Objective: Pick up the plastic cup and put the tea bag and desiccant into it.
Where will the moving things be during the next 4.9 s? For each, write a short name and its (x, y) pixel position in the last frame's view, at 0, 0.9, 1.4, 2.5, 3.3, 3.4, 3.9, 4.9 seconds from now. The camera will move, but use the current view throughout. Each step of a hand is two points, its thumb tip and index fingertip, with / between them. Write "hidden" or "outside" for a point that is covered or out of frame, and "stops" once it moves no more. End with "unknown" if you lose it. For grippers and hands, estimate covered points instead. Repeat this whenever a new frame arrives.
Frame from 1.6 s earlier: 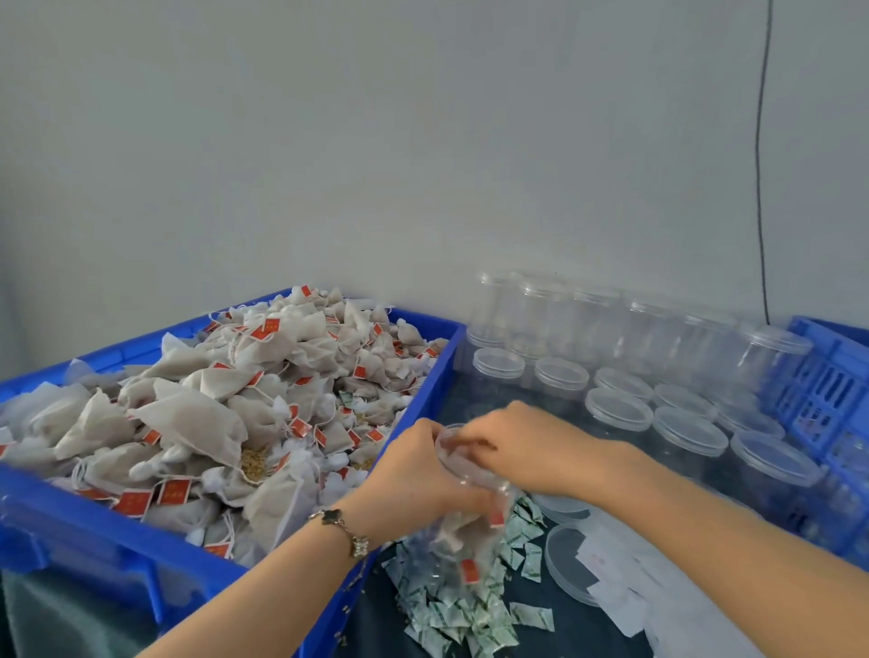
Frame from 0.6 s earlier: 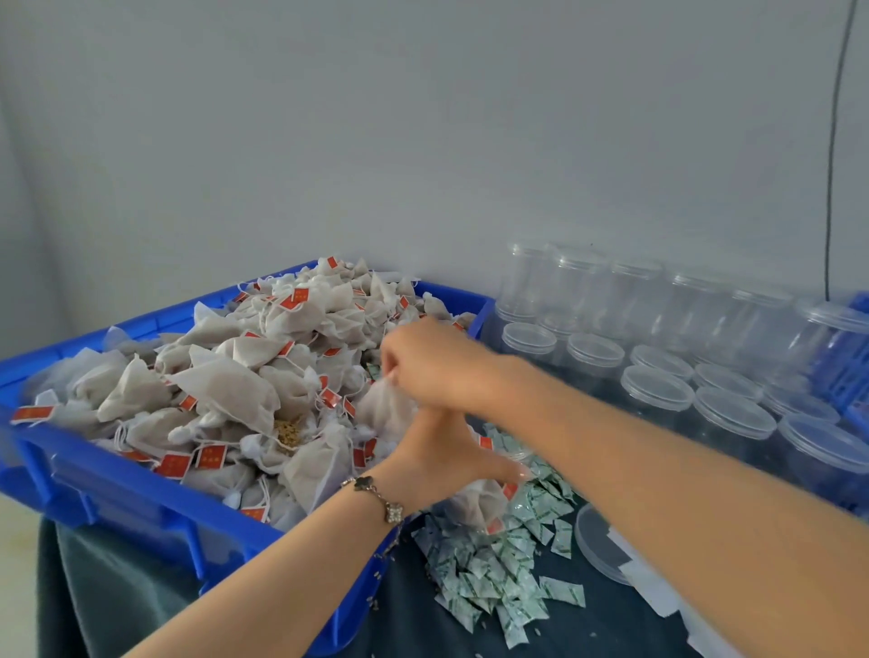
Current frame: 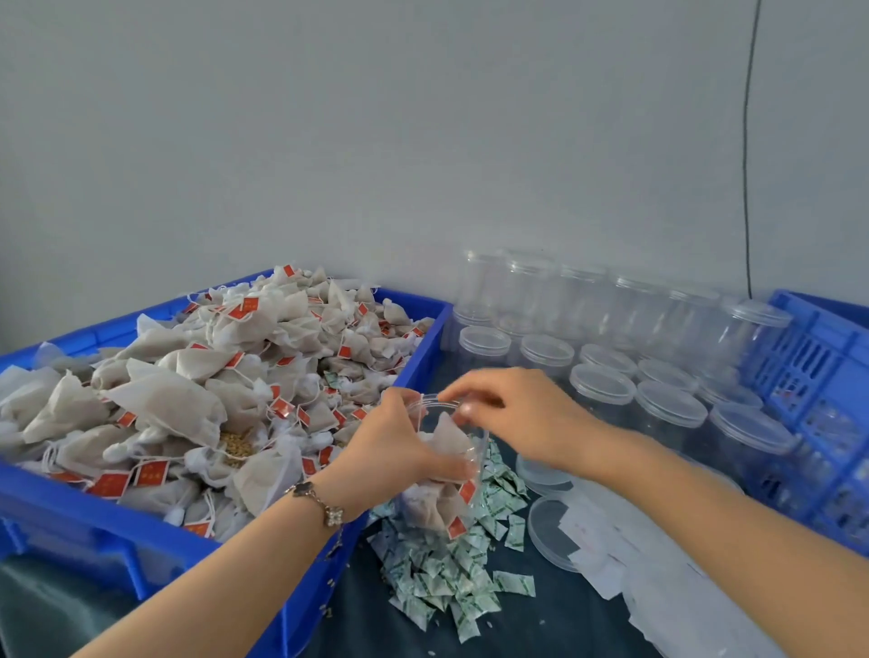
clear plastic cup: (443, 475) (459, 491) (449, 513) (479, 516) (652, 603) (650, 600) (648, 598) (668, 598)
white tea bag with red tag: (448, 441) (459, 485) (451, 478) (478, 491) hidden hidden hidden hidden
white paper slip: hidden hidden hidden hidden hidden hidden outside (666, 583)
left hand: (477, 466)/(422, 392) (485, 507)/(448, 490) (484, 512)/(458, 434) (518, 552)/(490, 405) outside/(627, 525) (706, 657)/(629, 533) (702, 654)/(621, 533) (709, 642)/(703, 535)
right hand: (461, 404)/(436, 402) (449, 397)/(425, 409) (469, 384)/(449, 382) (606, 481)/(584, 467) outside/(776, 639) outside outside (729, 596)/(688, 578)

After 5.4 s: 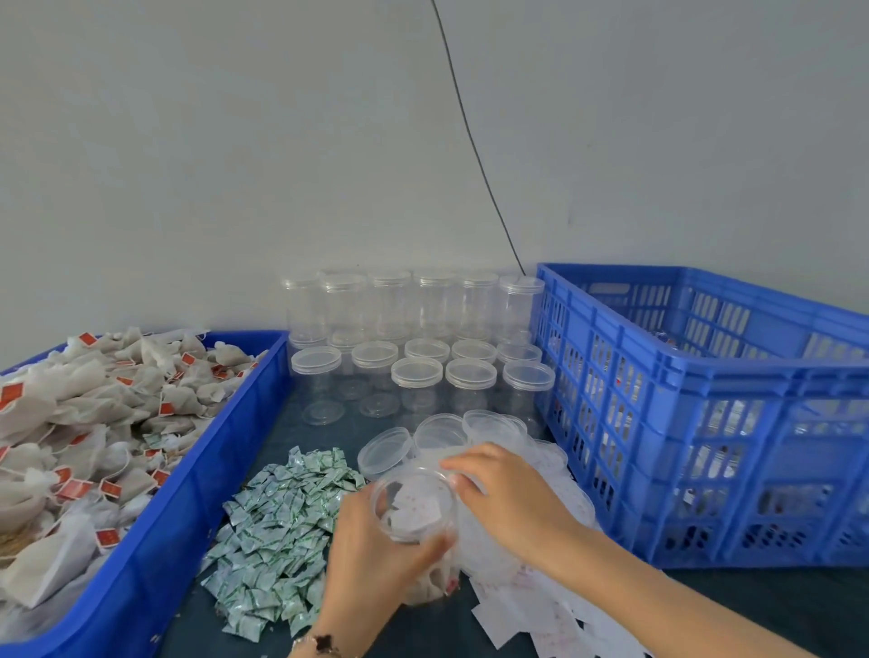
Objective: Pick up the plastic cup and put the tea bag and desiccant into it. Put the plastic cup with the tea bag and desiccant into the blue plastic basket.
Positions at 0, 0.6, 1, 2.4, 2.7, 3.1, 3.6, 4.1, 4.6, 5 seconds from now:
clear plastic cup: (417, 532) (699, 203) (853, 308) (573, 308) (578, 306) (576, 296) (576, 296) (576, 296) (576, 296) hidden
clear plastic cup: (517, 312) (517, 312) (517, 312) (517, 312) (517, 312) (517, 312) (517, 308) (517, 305) (450, 329) (405, 466)
clear plastic lid: (521, 285) (521, 285) (521, 285) (521, 285) (521, 285) (521, 285) (518, 273) (514, 261) (467, 270) (416, 403)
white paper slip: (418, 511) (695, 188) hidden hidden hidden hidden hidden hidden hidden hidden
left hand: (458, 542)/(434, 481) (790, 200)/(663, 115) outside/(828, 263) unknown
right hand: (447, 469)/(433, 462) (753, 160)/(753, 181) outside (590, 282)/(585, 288) (593, 291)/(591, 300) (594, 259)/(595, 267) (536, 248)/(530, 248) (558, 212)/(548, 216) (418, 340)/(453, 298) (371, 497)/(404, 436)

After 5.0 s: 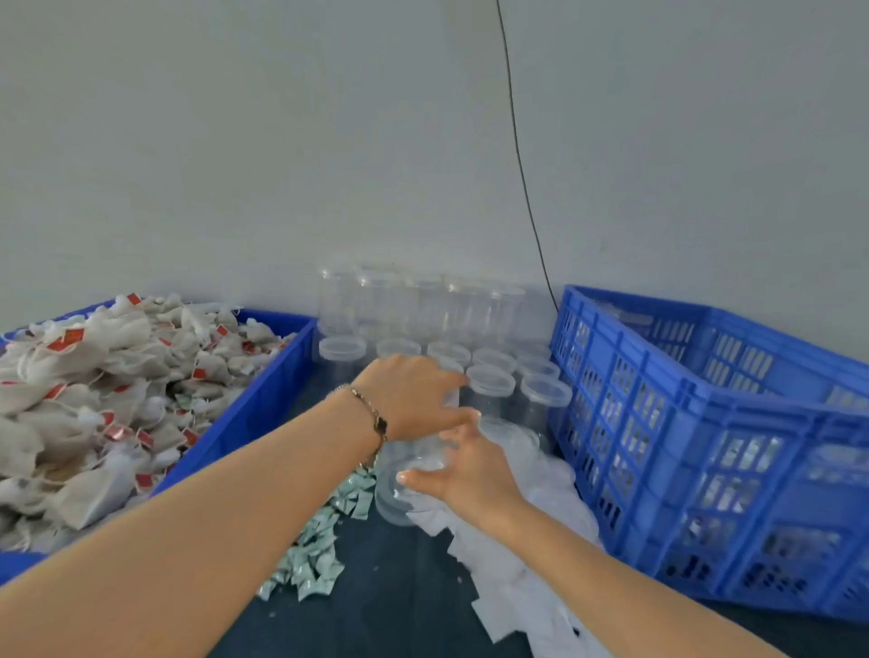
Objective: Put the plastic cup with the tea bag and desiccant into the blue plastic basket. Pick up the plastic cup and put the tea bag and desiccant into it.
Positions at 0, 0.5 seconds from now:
clear plastic cup: (424, 454) (408, 546)
clear plastic lid: (445, 395) (421, 485)
left hand: (480, 413)/(473, 380) (466, 478)/(442, 454)
right hand: (393, 476)/(428, 425) (392, 558)/(424, 497)

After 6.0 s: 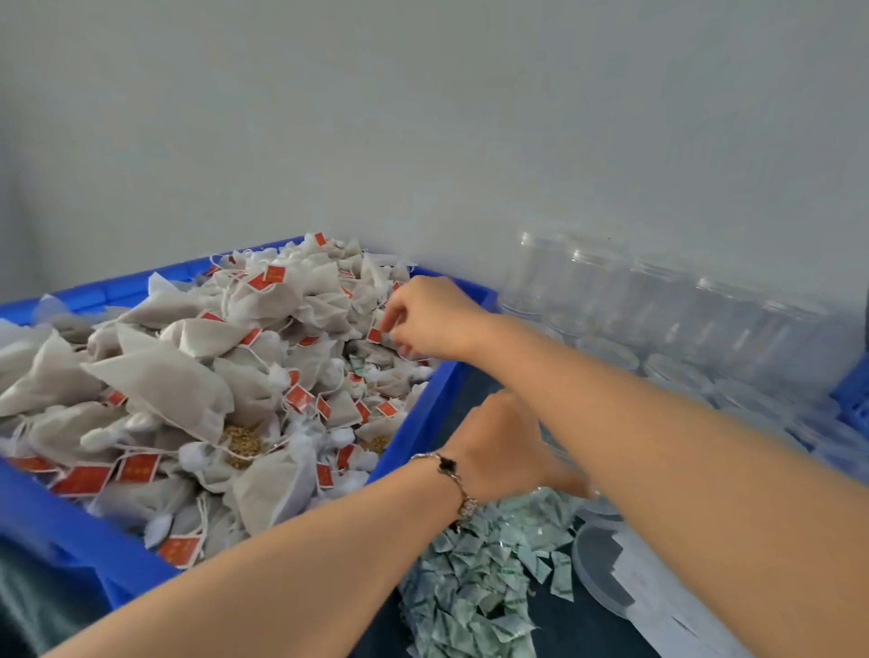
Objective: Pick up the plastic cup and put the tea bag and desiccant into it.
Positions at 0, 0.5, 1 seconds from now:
clear plastic cup: (568, 468) (553, 445) (537, 422)
bunch of white tea bags with red tags: hidden (333, 365) (546, 304)
right hand: (406, 324)/(382, 327) (331, 352)/(331, 335) (557, 291)/(563, 276)

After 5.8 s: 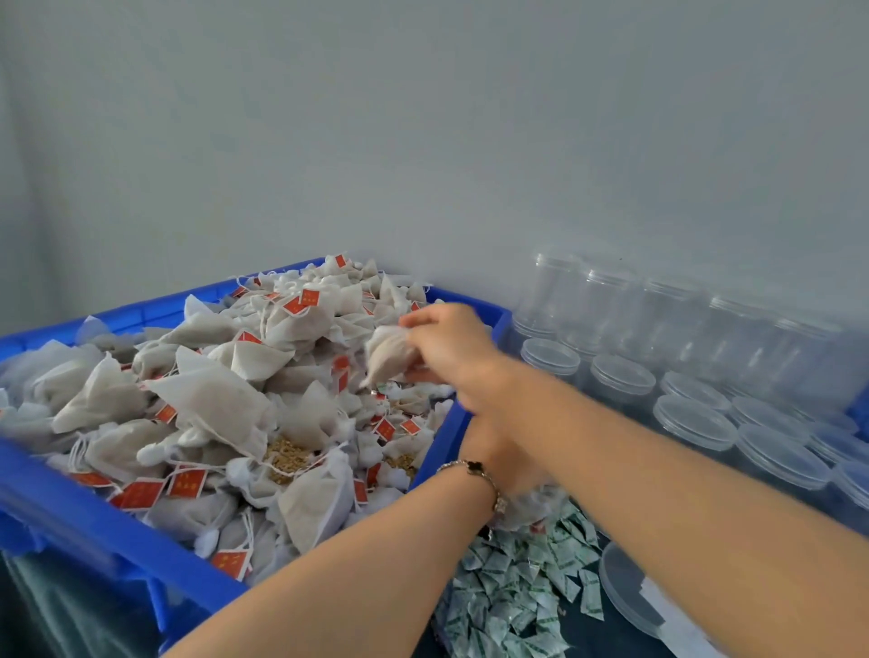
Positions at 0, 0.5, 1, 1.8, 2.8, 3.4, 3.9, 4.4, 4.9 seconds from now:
clear plastic cup: hidden (532, 445) (538, 441) (570, 472) outside outside outside outside outside
white tea bag with red tag: (388, 354) (535, 433) (544, 447) hidden hidden hidden hidden hidden hidden
white paper slip: hidden hidden hidden hidden hidden outside outside (797, 643) outside
right hand: (411, 338)/(392, 324) (562, 395)/(546, 374) (561, 550)/(549, 521) (786, 566)/(764, 561) outside outside outside (812, 615)/(797, 588) outside

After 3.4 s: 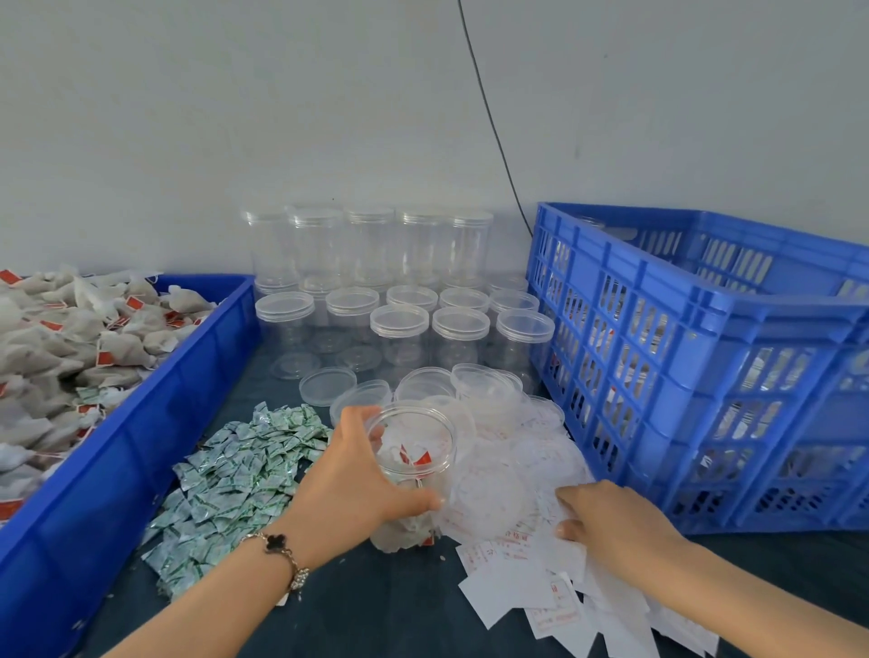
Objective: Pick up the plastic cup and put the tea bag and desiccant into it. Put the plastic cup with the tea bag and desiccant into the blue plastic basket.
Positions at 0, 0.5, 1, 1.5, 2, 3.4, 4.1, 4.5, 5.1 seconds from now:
clear plastic cup: (410, 472) (410, 475) (405, 474) (442, 378) (697, 107) (607, 258) (602, 246) (602, 246) hidden
white paper slip: (568, 513) (521, 427) (407, 446) (455, 364) (700, 93) hidden hidden hidden hidden
left hand: (444, 502)/(382, 404) (442, 506)/(384, 405) (437, 503)/(376, 409) (483, 421)/(443, 315) (748, 90)/(668, 37) (581, 229)/(587, 230) (445, 185)/(449, 187) (286, 293)/(266, 280) (319, 321)/(278, 287)
right hand: (557, 517)/(579, 530) (530, 418)/(523, 429) (413, 424)/(406, 411) (501, 353)/(484, 349) (743, 86)/(735, 81) (636, 247)/(614, 229) (547, 167)/(533, 177) (379, 234)/(366, 244) (329, 317)/(325, 319)

